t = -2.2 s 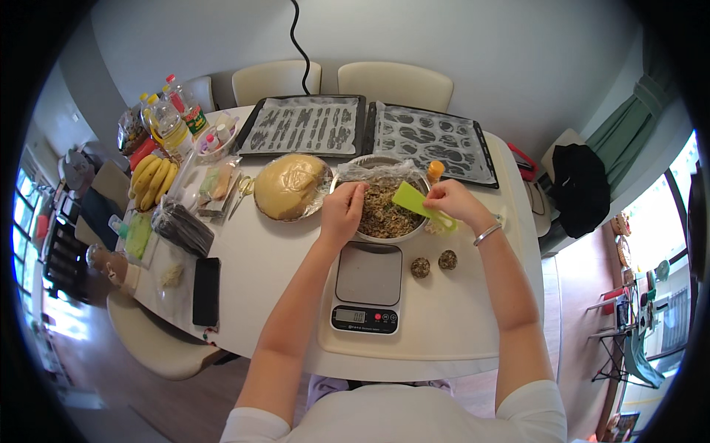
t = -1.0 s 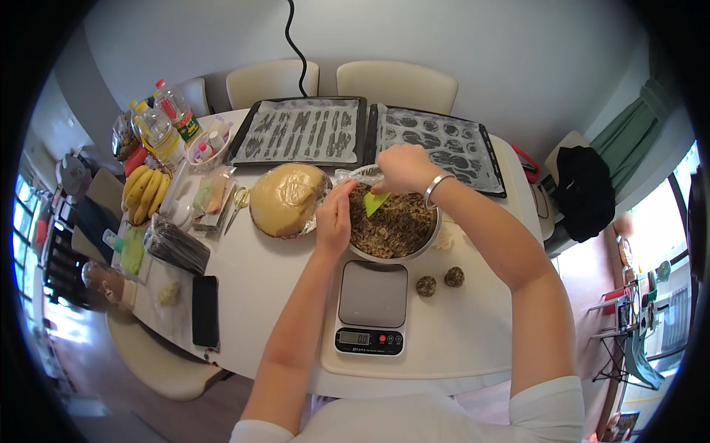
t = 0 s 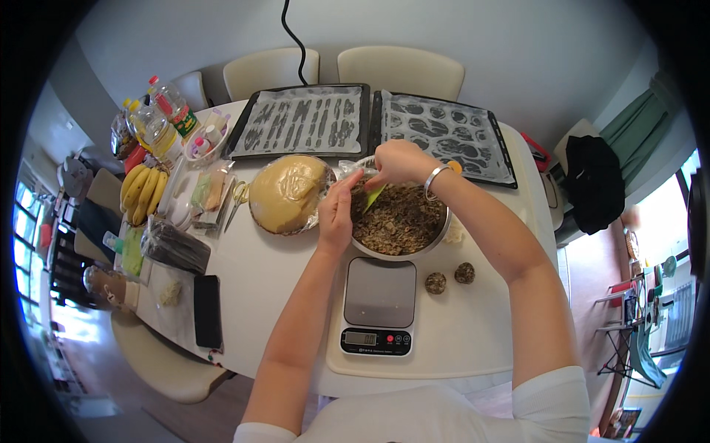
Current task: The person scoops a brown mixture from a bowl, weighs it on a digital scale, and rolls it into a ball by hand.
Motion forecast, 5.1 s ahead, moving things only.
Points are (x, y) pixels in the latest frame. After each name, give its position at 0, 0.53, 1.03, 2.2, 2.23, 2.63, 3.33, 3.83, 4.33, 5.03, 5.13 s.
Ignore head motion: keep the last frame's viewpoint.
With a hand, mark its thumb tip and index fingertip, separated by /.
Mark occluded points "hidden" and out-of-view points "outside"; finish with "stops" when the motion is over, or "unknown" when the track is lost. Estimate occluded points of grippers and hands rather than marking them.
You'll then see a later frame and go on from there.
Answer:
green spatula: (375, 194) (376, 196) (375, 194) (373, 204) (373, 203) (372, 202) (385, 207) (438, 200) (423, 195) (433, 196) (431, 196)
left hand: (346, 187)/(361, 174) (351, 184)/(367, 173) (353, 185)/(364, 176) (366, 193)/(373, 193) (367, 193)/(374, 193) (365, 192)/(374, 193) (382, 190)/(381, 189) (375, 142)/(382, 180) (391, 150)/(398, 172) (369, 142)/(387, 177) (361, 143)/(392, 168)
right hand: (371, 191)/(395, 176) (375, 189)/(397, 184) (378, 182)/(396, 183) (376, 193)/(388, 196) (377, 193)/(390, 197) (379, 194)/(386, 199) (387, 196)/(397, 209) (455, 197)/(461, 218) (434, 201)/(444, 213) (448, 207)/(458, 217) (446, 207)/(455, 216)

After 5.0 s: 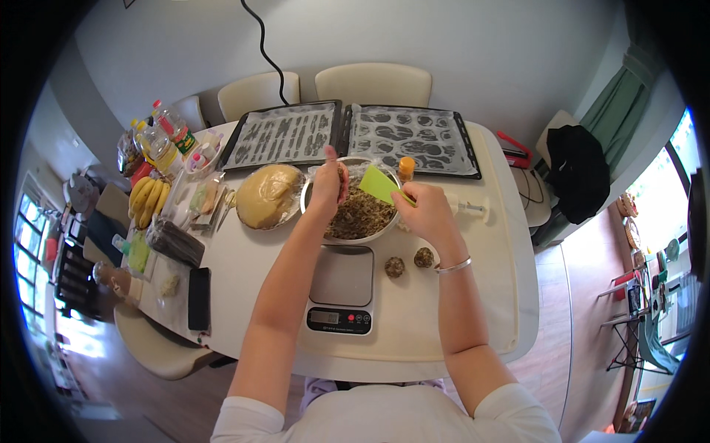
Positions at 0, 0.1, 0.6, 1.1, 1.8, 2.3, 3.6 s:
green spatula: (382, 187) (381, 187) (384, 178) (384, 183) (380, 210) (371, 205) (381, 186)
ball of brown nut filling: (341, 181) (341, 182) (334, 184) (328, 184) (354, 204) (350, 192) (328, 184)
left hand: (328, 148)/(347, 177) (322, 149)/(351, 169) (332, 163)/(341, 163) (319, 157)/(331, 168) (354, 183)/(360, 187) (368, 189)/(361, 185) (317, 155)/(330, 174)
right hand: (396, 195)/(408, 204) (395, 196)/(407, 204) (398, 188)/(408, 196) (397, 190)/(404, 202) (391, 207)/(397, 221) (377, 199)/(379, 214) (397, 187)/(399, 197)

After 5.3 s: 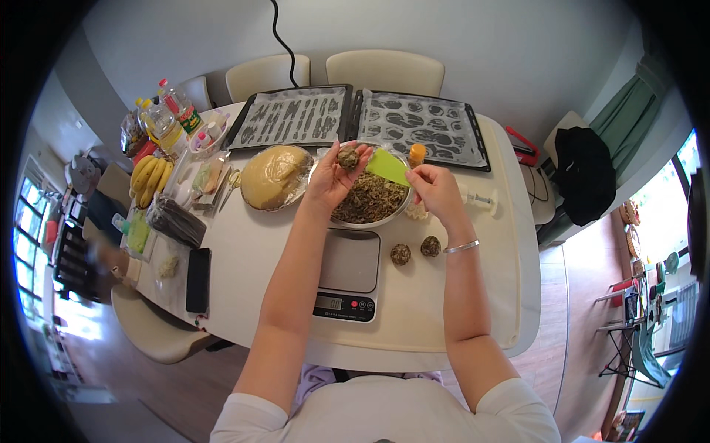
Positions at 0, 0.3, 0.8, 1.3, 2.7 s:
ball of brown nut filling: (348, 158) (333, 170) (327, 175) (337, 172) (347, 258)
left hand: (331, 136)/(347, 145) (321, 142)/(332, 146) (302, 147)/(321, 167) (343, 166)/(345, 159) (333, 196)/(331, 186)

